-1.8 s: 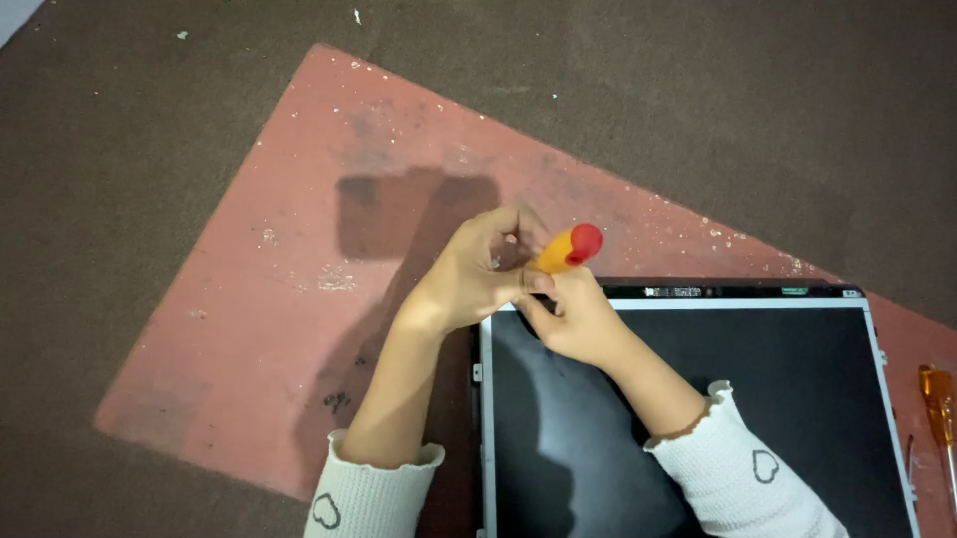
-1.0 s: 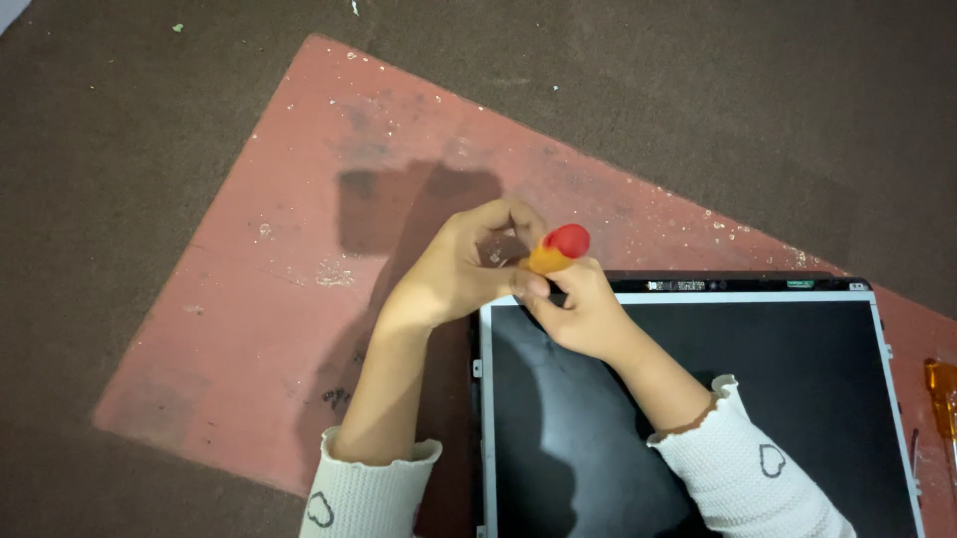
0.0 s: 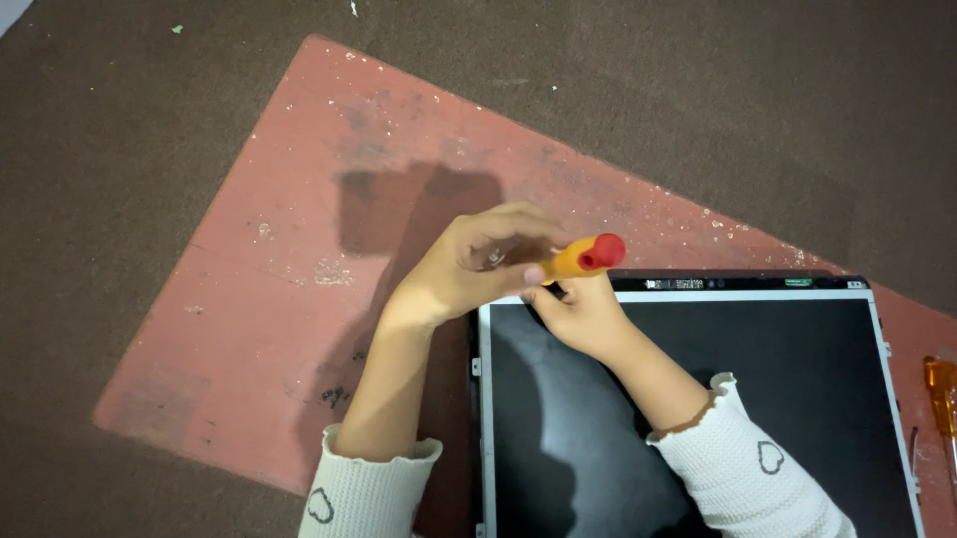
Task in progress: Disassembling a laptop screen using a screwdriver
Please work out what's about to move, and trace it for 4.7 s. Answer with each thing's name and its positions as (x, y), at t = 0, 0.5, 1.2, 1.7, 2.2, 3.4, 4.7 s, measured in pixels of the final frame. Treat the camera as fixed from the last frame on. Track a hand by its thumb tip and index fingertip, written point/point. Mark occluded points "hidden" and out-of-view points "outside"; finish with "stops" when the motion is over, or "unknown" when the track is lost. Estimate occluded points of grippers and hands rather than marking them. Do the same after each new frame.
yellow screwdriver with red cap: (568, 263) (556, 253) (559, 249) (550, 247) (535, 245) (569, 254) (577, 259)
left hand: (552, 276)/(569, 237) (536, 259)/(560, 235) (534, 253)/(557, 223) (540, 265)/(556, 228) (539, 280)/(548, 240) (533, 278)/(539, 257) (538, 280)/(537, 257)
right hand: (510, 282)/(515, 282) (522, 279)/(527, 284) (525, 272)/(544, 295) (527, 277)/(534, 291) (521, 274)/(525, 280) (528, 274)/(542, 299) (523, 278)/(537, 295)

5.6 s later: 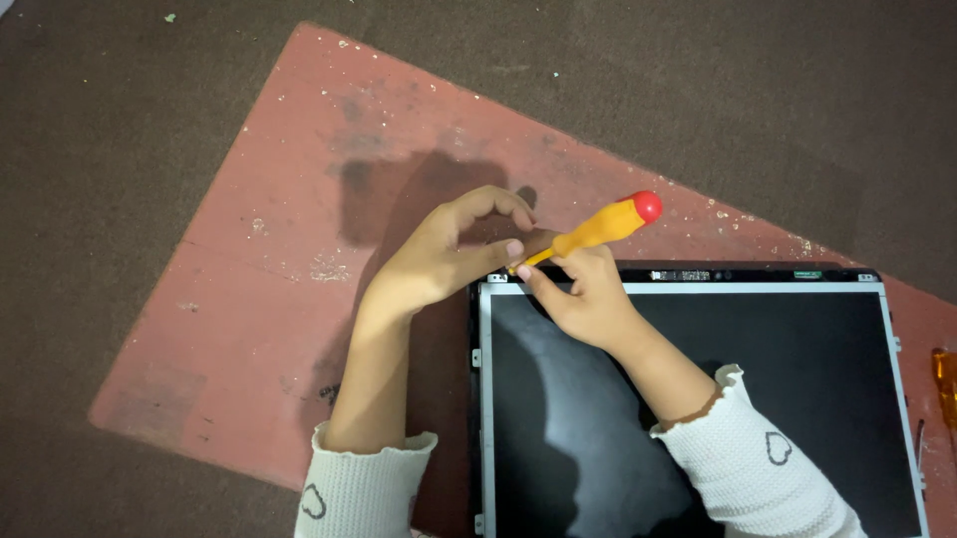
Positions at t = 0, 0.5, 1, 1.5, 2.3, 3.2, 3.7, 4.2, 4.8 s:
yellow screwdriver with red cap: (583, 236) (640, 201) (629, 201) (605, 215) (605, 214) (609, 202) (636, 212) outside outside
left hand: (520, 242)/(528, 221) (527, 273)/(532, 236) (378, 295)/(374, 280) (329, 362)/(337, 350) (318, 376)/(325, 356) (319, 372)/(321, 351) (375, 424)/(381, 384) (625, 525)/(650, 454) outside
right hand: (517, 262)/(515, 267) (559, 231)/(549, 230) (548, 232)/(540, 230) (531, 249)/(523, 247) (533, 248)/(525, 247) (535, 235)/(530, 235) (562, 225)/(555, 225) (945, 409)/(927, 409) outside

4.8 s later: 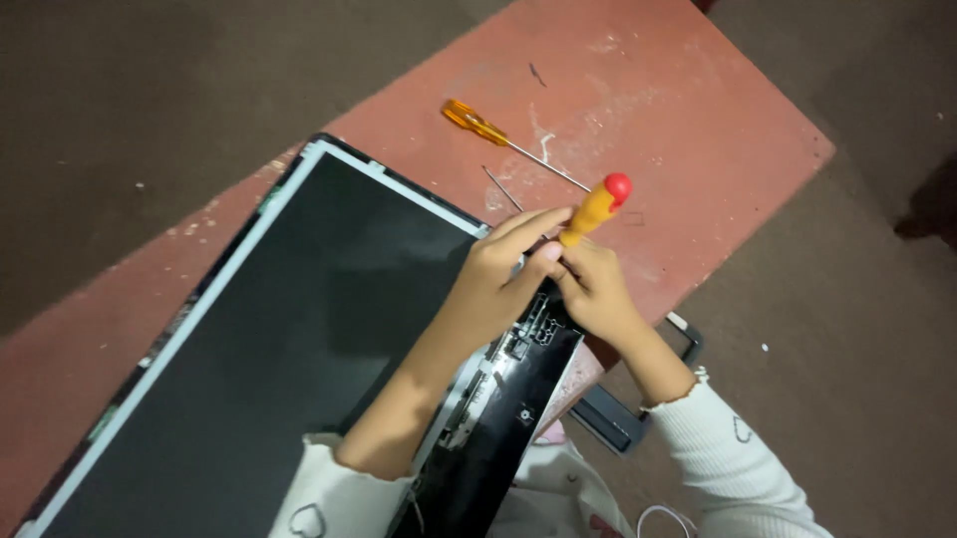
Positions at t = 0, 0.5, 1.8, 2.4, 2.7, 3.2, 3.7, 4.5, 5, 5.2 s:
yellow screwdriver with red cap: (586, 218) (586, 224) (570, 241) (566, 246) (550, 257) (556, 266) (554, 252) (555, 286) (574, 240) (572, 238)
left hand: (553, 249)/(569, 214) (552, 252)/(565, 219) (557, 260)/(562, 245) (560, 261)/(559, 255) (566, 272)/(542, 255) (568, 276)/(547, 255) (562, 271)/(547, 255) (571, 284)/(571, 268) (545, 264)/(557, 245) (538, 266)/(558, 244)

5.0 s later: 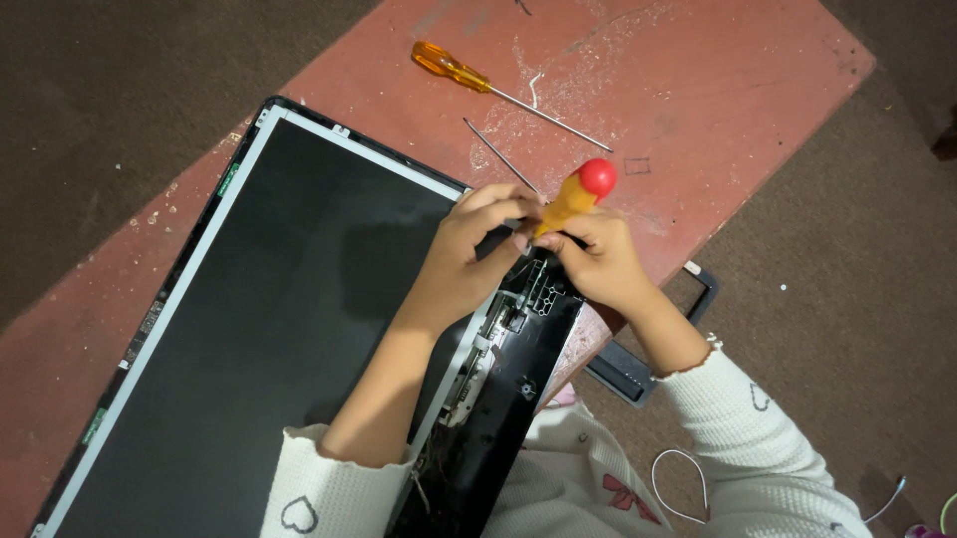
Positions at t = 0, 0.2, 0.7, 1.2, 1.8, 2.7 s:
yellow screwdriver with red cap: (565, 206) (564, 204) (551, 214) (575, 204) (595, 211) (598, 183)
left hand: (532, 237)/(544, 215) (526, 239)/(546, 213) (511, 256)/(533, 206) (535, 261)/(510, 235) (522, 255)/(510, 237) (527, 256)/(503, 251)
right hand: (537, 234)/(541, 241) (534, 236)/(535, 240) (527, 236)/(525, 234) (526, 238)/(532, 237) (527, 244)/(528, 240) (524, 228)/(528, 224)

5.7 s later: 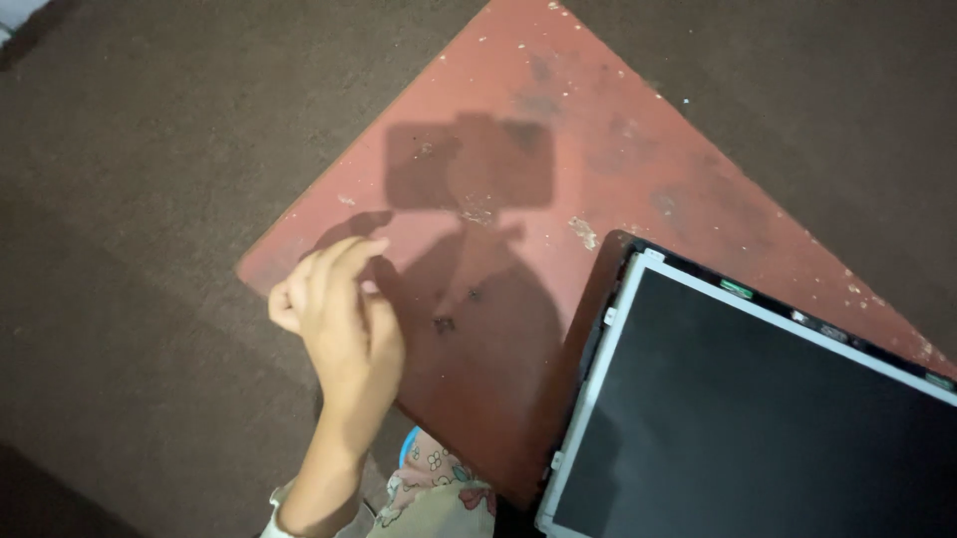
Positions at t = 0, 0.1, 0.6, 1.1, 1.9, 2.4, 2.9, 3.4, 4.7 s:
laptop screen assembly: (755, 441) (755, 441) (730, 509) (663, 443) outside stops
left hand: (373, 287)/(383, 245) (385, 291)/(386, 249) (599, 463)/(578, 389) (619, 356)/(604, 280) outside outside outside outside outside
right hand: (879, 501)/(885, 501) (893, 519)/(898, 521) outside outside outside outside outside outside outside

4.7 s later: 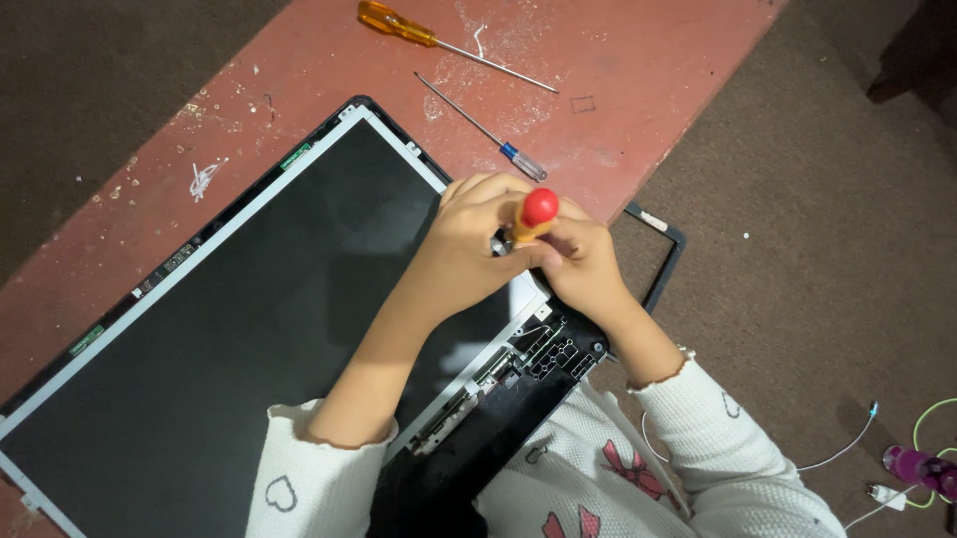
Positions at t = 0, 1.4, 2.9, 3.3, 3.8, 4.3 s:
yellow screwdriver with red cap: (526, 226) (558, 218) (574, 225) (602, 194) (643, 187) (265, 450)
left hand: (564, 257)/(541, 222) (534, 246)/(524, 228) (539, 250)/(524, 239) (492, 216)/(507, 206) (536, 254)/(526, 240) outside
right hand: (521, 241)/(514, 231) (517, 242)/(517, 245) (525, 242)/(526, 231) (529, 228)/(529, 227) (559, 219)/(556, 211) (250, 522)/(245, 524)

